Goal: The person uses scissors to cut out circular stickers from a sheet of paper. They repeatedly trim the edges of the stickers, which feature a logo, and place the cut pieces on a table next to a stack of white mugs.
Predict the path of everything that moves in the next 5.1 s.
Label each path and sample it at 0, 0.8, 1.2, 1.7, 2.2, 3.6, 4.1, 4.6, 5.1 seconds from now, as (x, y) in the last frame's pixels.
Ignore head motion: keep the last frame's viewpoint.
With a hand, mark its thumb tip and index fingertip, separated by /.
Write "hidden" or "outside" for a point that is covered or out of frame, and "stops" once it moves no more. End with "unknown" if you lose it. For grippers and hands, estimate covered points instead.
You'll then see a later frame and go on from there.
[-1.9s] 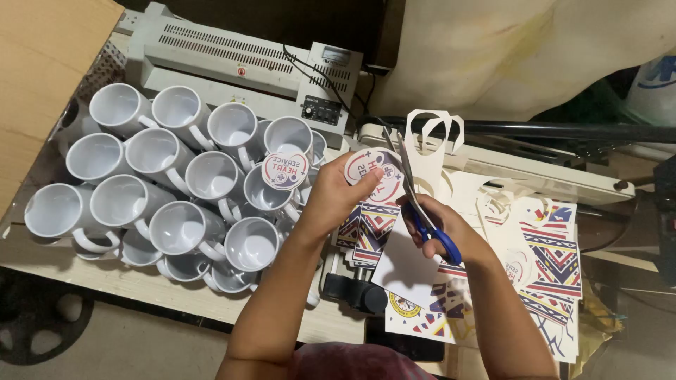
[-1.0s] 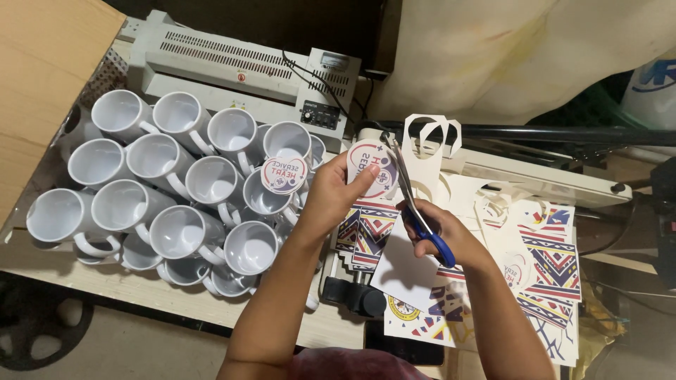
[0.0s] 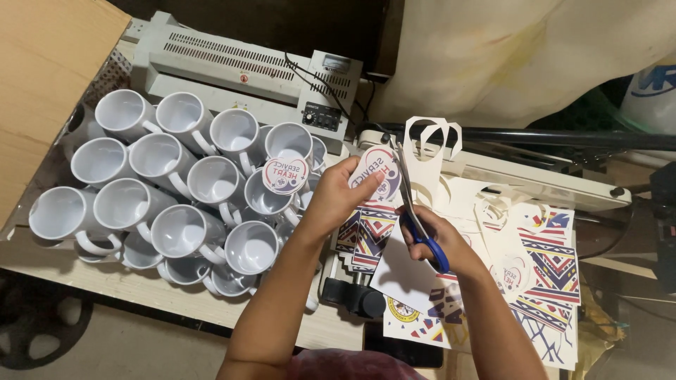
blue-handled scissors: (412, 215) (413, 217) (418, 210) (432, 212) (384, 153) (503, 217) (499, 213) (500, 210) (500, 170)
round logo sticker: (376, 174) (379, 181) (382, 177) (393, 179) (329, 175) (303, 164) stops
paper piece with one logo sticker: hidden hidden hidden hidden hidden (456, 237) (456, 237) (457, 234) (435, 163)
white paper scrap: hidden hidden hidden hidden hidden (398, 171) (394, 175) (393, 155) hidden
left hand: (381, 176)/(385, 168) (383, 182)/(382, 181) (387, 176)/(382, 175) (398, 182)/(391, 181) (323, 184)/(323, 164) (412, 182)/(396, 148) (402, 186)/(386, 162) (391, 172)/(389, 166) (405, 175)/(404, 166)
right hand: (414, 258)/(398, 219) (422, 259)/(394, 211) (424, 255)/(404, 211) (433, 255)/(420, 215) (361, 181)/(368, 148) (481, 224)/(500, 209) (477, 220)/(495, 204) (472, 216)/(495, 202) (467, 172)/(486, 155)

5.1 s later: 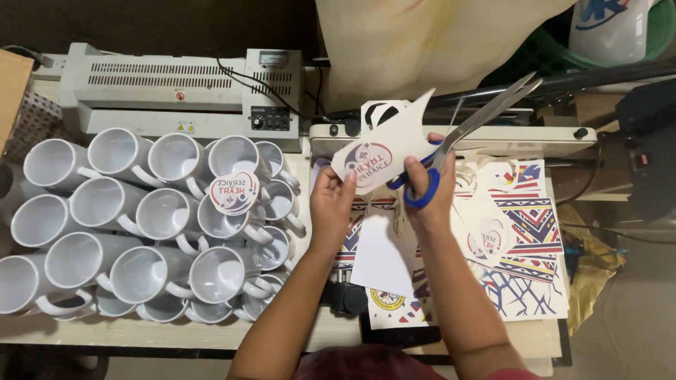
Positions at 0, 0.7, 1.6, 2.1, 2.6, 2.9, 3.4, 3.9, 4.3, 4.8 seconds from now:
blue-handled scissors: (444, 151) (411, 189) (379, 194) (399, 186) (406, 185) (416, 181) (428, 182) (433, 190) (435, 203) (436, 209)
paper piece with one logo sticker: (378, 156) (357, 131) (363, 141) (372, 145) (375, 143) (379, 148) (381, 154) (381, 158) (372, 158) (375, 171)
left hand: (351, 175)/(350, 165) (342, 145)/(349, 143) (353, 177)/(363, 175) (355, 174)/(372, 184) (354, 171)/(365, 170) (357, 173)/(366, 173) (354, 171)/(362, 169) (354, 175)/(362, 170) (343, 163)/(350, 164) (349, 169)/(353, 173)
right hand: (409, 160)/(429, 136) (406, 226)/(397, 184) (374, 237)/(364, 189) (397, 232)/(376, 183) (394, 228)/(388, 184) (410, 229)/(397, 182) (435, 234)/(410, 182) (440, 240)/(416, 190) (441, 252)/(423, 202) (453, 261)/(422, 208)

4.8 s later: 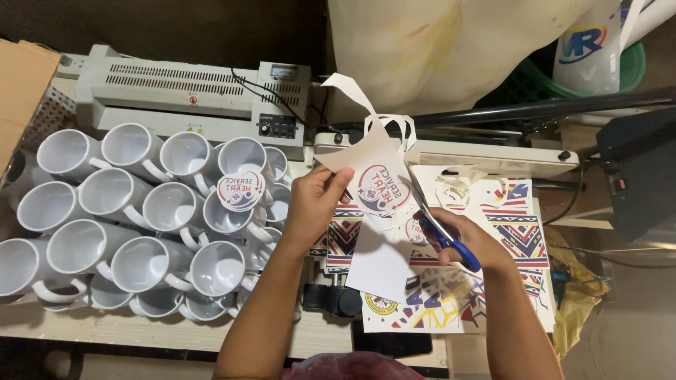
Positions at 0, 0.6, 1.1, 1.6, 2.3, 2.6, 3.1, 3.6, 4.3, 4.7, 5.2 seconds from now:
blue-handled scissors: (430, 217) (414, 226) (400, 227) (404, 223) (411, 226) (415, 216) (412, 208) (423, 215) (428, 216) stops
paper piece with one logo sticker: (375, 177) (378, 186) (380, 192) (381, 197) (376, 201) (391, 172) (390, 177) (393, 188) (397, 189) (395, 193) (386, 193)
left hand: (351, 174)/(354, 178) (358, 168)/(359, 156) (363, 171)/(362, 160) (369, 172)/(367, 161) (379, 160)/(381, 141) (368, 171)/(363, 156) (392, 190)/(394, 193) (389, 197)/(390, 200) (392, 188)/(388, 199) (390, 185)/(388, 196) (385, 182)/(385, 189)
right hand: (444, 265)/(416, 217) (434, 277)/(401, 230) (425, 272)/(383, 235) (426, 267)/(389, 236) (414, 270)/(400, 227) (407, 256)/(399, 218) (416, 252)/(395, 205) (428, 260)/(409, 216) (435, 258)/(413, 217) (435, 262)/(412, 218) (432, 264)/(418, 219)

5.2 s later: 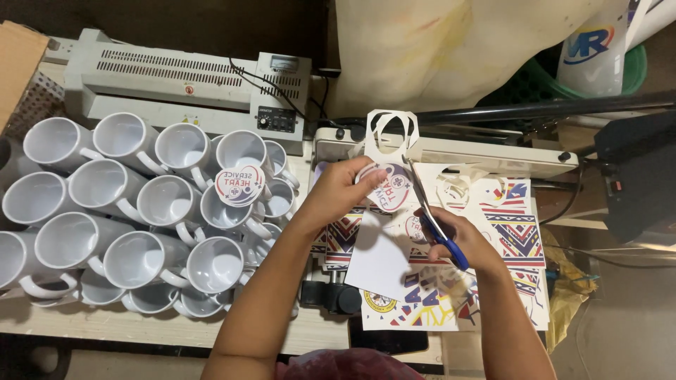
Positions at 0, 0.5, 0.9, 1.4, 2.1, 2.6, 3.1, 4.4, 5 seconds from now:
blue-handled scissors: (429, 215) (426, 216) (430, 204) (425, 203) (413, 209) (407, 216) (300, 150) (456, 211) (453, 219)
paper piece with one logo sticker: (387, 188) (383, 191) (398, 159) (397, 162) (382, 166) (362, 182) (267, 188) (247, 180) (247, 180)
left hand: (386, 176)/(385, 184) (385, 177)/(384, 181) (388, 170)/(391, 174) (386, 173)/(382, 177) (365, 173)/(366, 168) (348, 181)/(350, 177) (254, 177)/(258, 167) (424, 222)/(417, 205) (423, 207)/(413, 210)
right hand: (430, 260)/(416, 215) (435, 263)/(413, 218) (426, 245)/(416, 206) (434, 245)/(407, 201) (413, 251)/(401, 212) (419, 245)/(396, 221) (282, 174)/(290, 144) (436, 230)/(466, 209) (434, 236)/(455, 212)

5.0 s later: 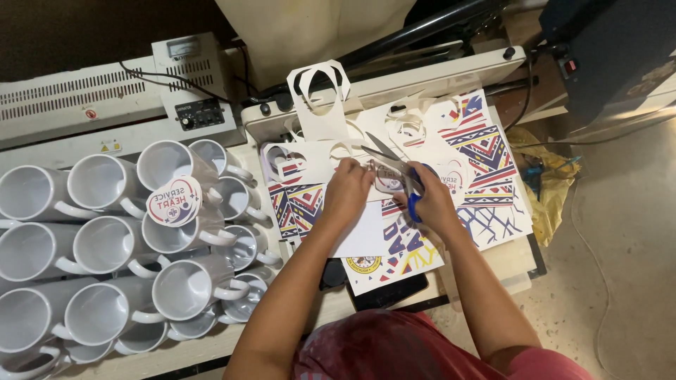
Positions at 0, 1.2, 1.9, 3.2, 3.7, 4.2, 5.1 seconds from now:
blue-handled scissors: (408, 174) (455, 138) (328, 182) (332, 179) (335, 183) (338, 179) (349, 161)
logo sticker paper strip: hidden (337, 142) (324, 73) (333, 98) (339, 110) (343, 122) (310, 134)
left hand: (373, 173)/(365, 177) (290, 170)/(293, 167) (293, 151)/(298, 155) (301, 159)/(310, 158) (283, 161)/(290, 148) (286, 159)/(293, 146) (285, 146)/(294, 134)
right hand: (393, 198)/(408, 166) (421, 146)/(455, 123) (341, 228)/(309, 173) (337, 221)/(319, 175) (327, 220)/(325, 183) (345, 220)/(326, 177) (356, 206)/(340, 165)

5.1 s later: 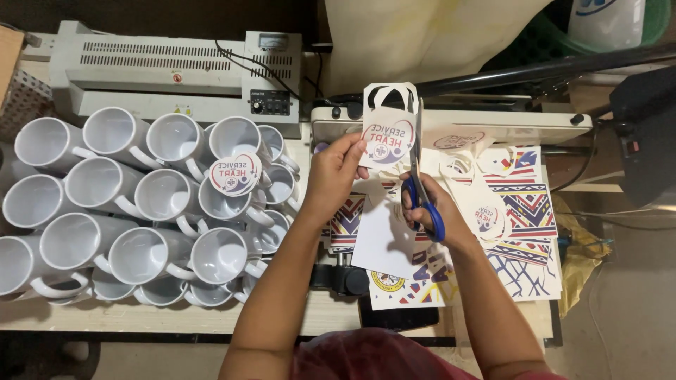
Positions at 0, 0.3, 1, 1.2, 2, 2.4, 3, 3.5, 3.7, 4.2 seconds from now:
blue-handled scissors: (415, 174) (419, 170) (431, 178) (430, 182) (424, 180) (408, 176) (400, 178) (404, 177) (406, 180) (411, 180)
logo sticker paper strip: (389, 140) (387, 127) (378, 137) (374, 142) (375, 142) (377, 142) (381, 149) (381, 154) (381, 155) (381, 162)
left hand: (364, 145)/(372, 137) (362, 127)/(371, 121) (359, 126)/(369, 119) (355, 124)/(361, 122) (356, 116)/(349, 96) (371, 148)/(373, 134) (374, 154)/(376, 143) (373, 157)/(377, 147) (371, 153)/(374, 148) (371, 157)/(374, 155)
right hand: (415, 215)/(402, 177) (410, 209)/(407, 173) (433, 214)/(418, 175) (431, 222)/(418, 180) (431, 224)/(411, 185) (433, 219)/(392, 186) (430, 215)/(381, 186) (421, 217)/(393, 195) (421, 223)/(396, 184) (428, 222)/(398, 183)

